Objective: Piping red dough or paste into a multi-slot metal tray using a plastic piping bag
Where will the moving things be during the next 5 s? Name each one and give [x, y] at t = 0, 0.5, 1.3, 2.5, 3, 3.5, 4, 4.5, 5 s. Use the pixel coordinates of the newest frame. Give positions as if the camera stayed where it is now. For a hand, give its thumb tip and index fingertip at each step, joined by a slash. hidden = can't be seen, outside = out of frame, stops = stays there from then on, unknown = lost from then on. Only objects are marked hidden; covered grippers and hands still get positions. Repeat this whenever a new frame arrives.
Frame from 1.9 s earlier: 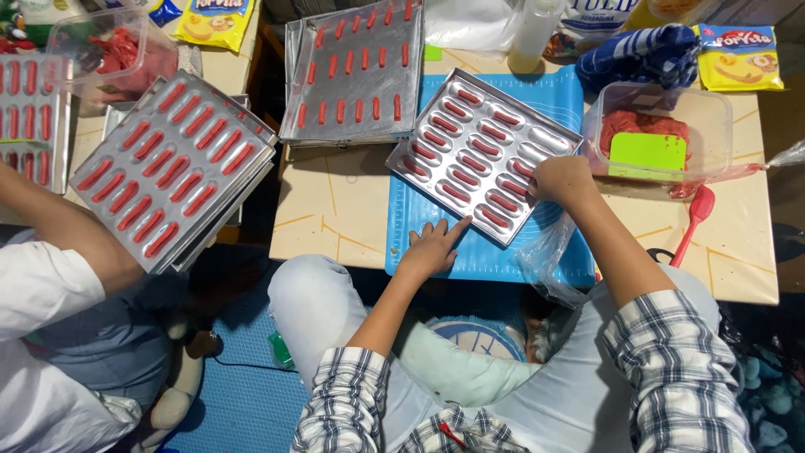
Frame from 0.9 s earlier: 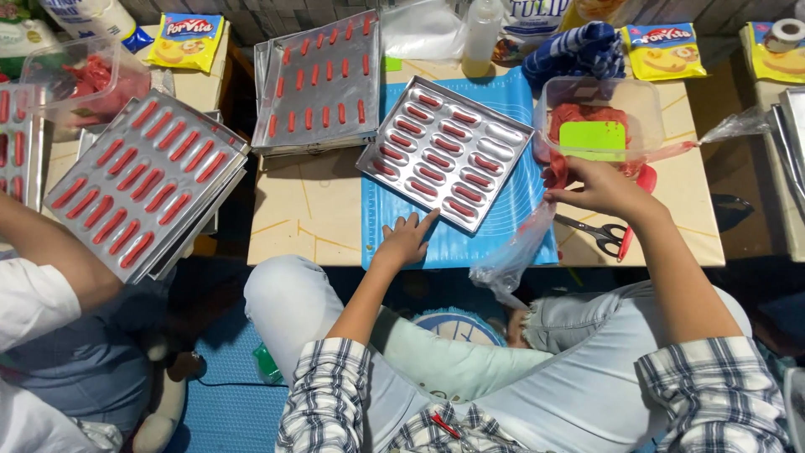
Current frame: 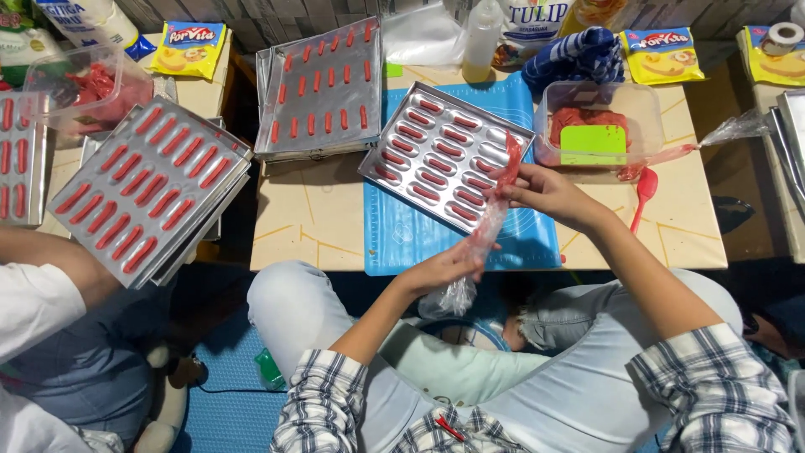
metal baking tray with oval slots: [445, 159] [445, 159] [445, 159] [445, 159] [445, 159] [445, 159] [444, 163] [431, 180] [428, 179]
clear plastic piping bag with red paste: [491, 219] [472, 217] [484, 219] [500, 216] [515, 210] [544, 212] [554, 226] [535, 230] [536, 234]
left hand: [479, 259]/[489, 228] [463, 242]/[477, 221] [469, 261]/[468, 268] [478, 263]/[478, 278] [476, 259]/[479, 238] [438, 254]/[452, 222] [437, 251]/[446, 225] [429, 256]/[437, 245] [429, 258]/[436, 245]
right hand: [505, 190]/[494, 178] [480, 186]/[476, 191] [493, 187]/[500, 195] [524, 169]/[527, 179] [534, 158]/[525, 157] [563, 127]/[531, 146] [514, 168]/[532, 170] [481, 175]/[500, 176] [484, 170]/[500, 172]

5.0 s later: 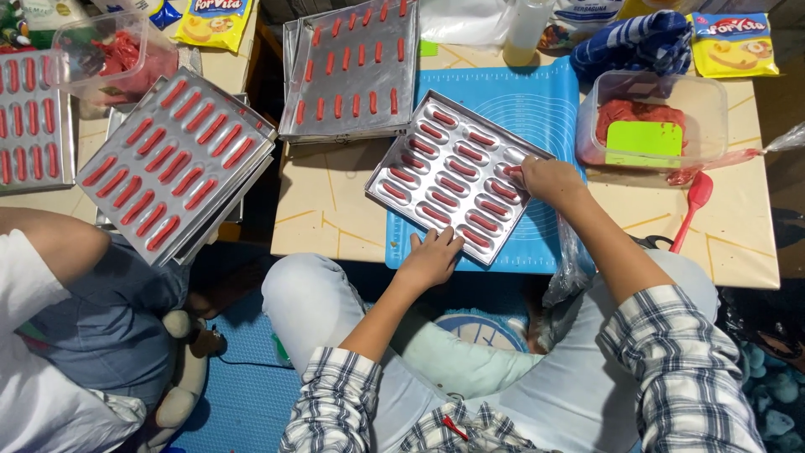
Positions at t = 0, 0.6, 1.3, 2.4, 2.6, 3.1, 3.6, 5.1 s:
clear plastic piping bag with red paste: [567, 242] [568, 241] [574, 241] [575, 241] [570, 241] [570, 233] [571, 227] [519, 229]
left hand: [451, 259]/[460, 245] [451, 260]/[459, 246] [450, 259]/[458, 245] [449, 260]/[458, 246] [449, 260]/[457, 246] [450, 259]/[456, 246] [450, 260]/[458, 248] [513, 277]/[510, 290]
right hand: [518, 170]/[534, 172] [522, 172]/[532, 173] [535, 179]/[536, 180] [535, 185]/[536, 188] [530, 185]/[533, 188] [534, 181]/[543, 186] [565, 176]/[566, 172] [534, 160]/[541, 172]

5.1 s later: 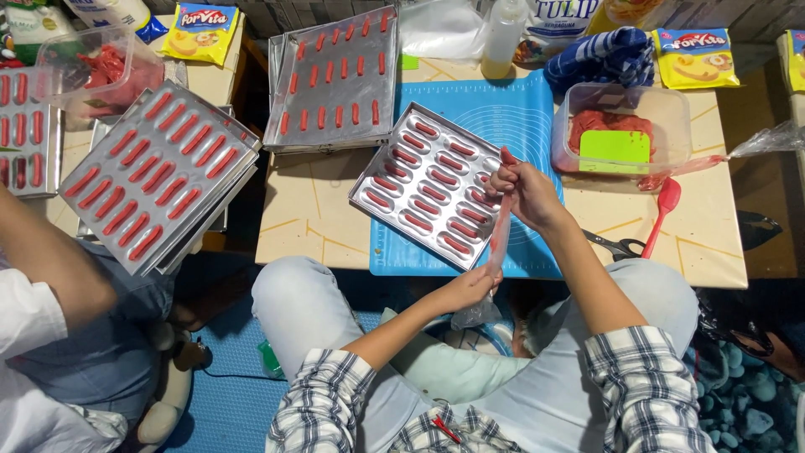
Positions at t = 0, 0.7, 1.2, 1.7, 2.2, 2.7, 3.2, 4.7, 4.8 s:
clear plastic piping bag with red paste: [501, 232] [549, 219] [557, 244] [555, 260] [559, 245] [561, 237] stops
left hand: [497, 280]/[495, 292] [446, 264]/[449, 243] [419, 271]/[432, 250] stops
right hand: [511, 164]/[518, 176] [544, 135]/[535, 163] [511, 176]/[528, 181] [509, 181]/[514, 179] [516, 174]/[520, 172] [522, 173]/[529, 171] [524, 174]/[519, 166] [531, 181]/[523, 185] [531, 181]/[524, 185]

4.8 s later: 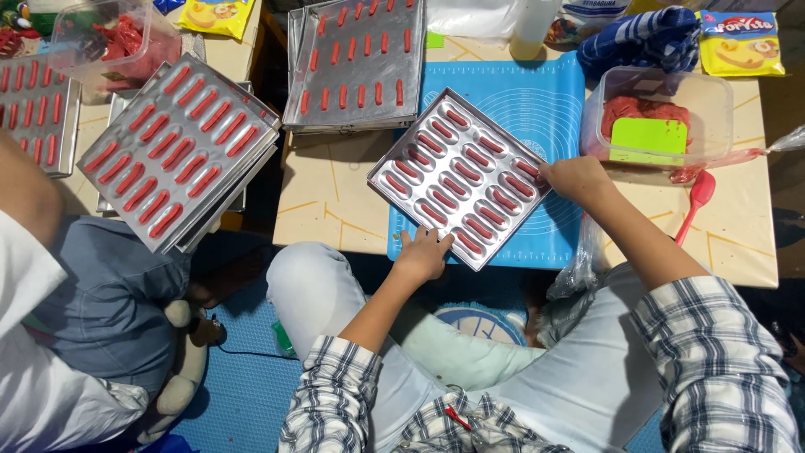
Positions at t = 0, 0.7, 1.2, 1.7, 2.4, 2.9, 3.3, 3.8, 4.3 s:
clear plastic piping bag with red paste: [587, 233] [584, 233] [585, 231] [583, 231] [577, 228] [575, 227] [573, 228] [576, 228] [597, 218]
right hand: [555, 171]/[546, 175] [556, 172]/[546, 173] [555, 171]/[544, 174] [556, 170]/[546, 170] [542, 171]/[537, 165] [546, 172]/[540, 165] [546, 176]/[540, 167] [549, 181]/[549, 180] [577, 164]/[576, 159]

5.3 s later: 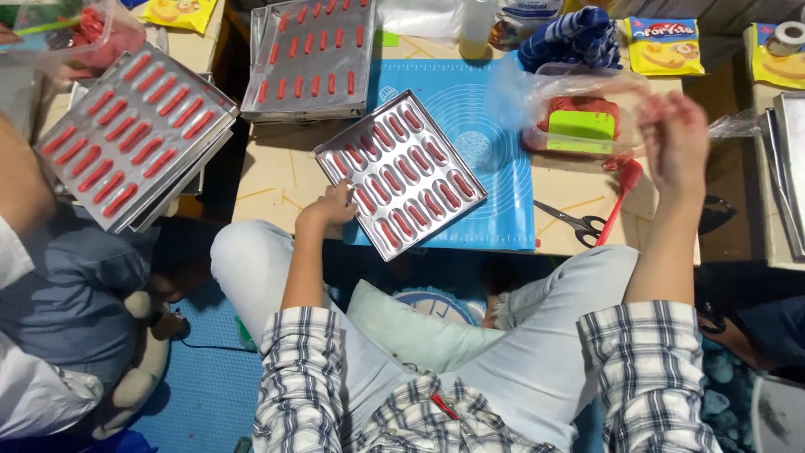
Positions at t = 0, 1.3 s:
metal baking tray with oval slots: [400, 175] [431, 191]
clear plastic piping bag with red paste: [591, 91] [562, 100]
red silicone spatula: [621, 196] [689, 181]
left hand: [352, 206]/[348, 178] [376, 214]/[379, 199]
right hand: [667, 106]/[675, 94] [697, 165]/[685, 159]

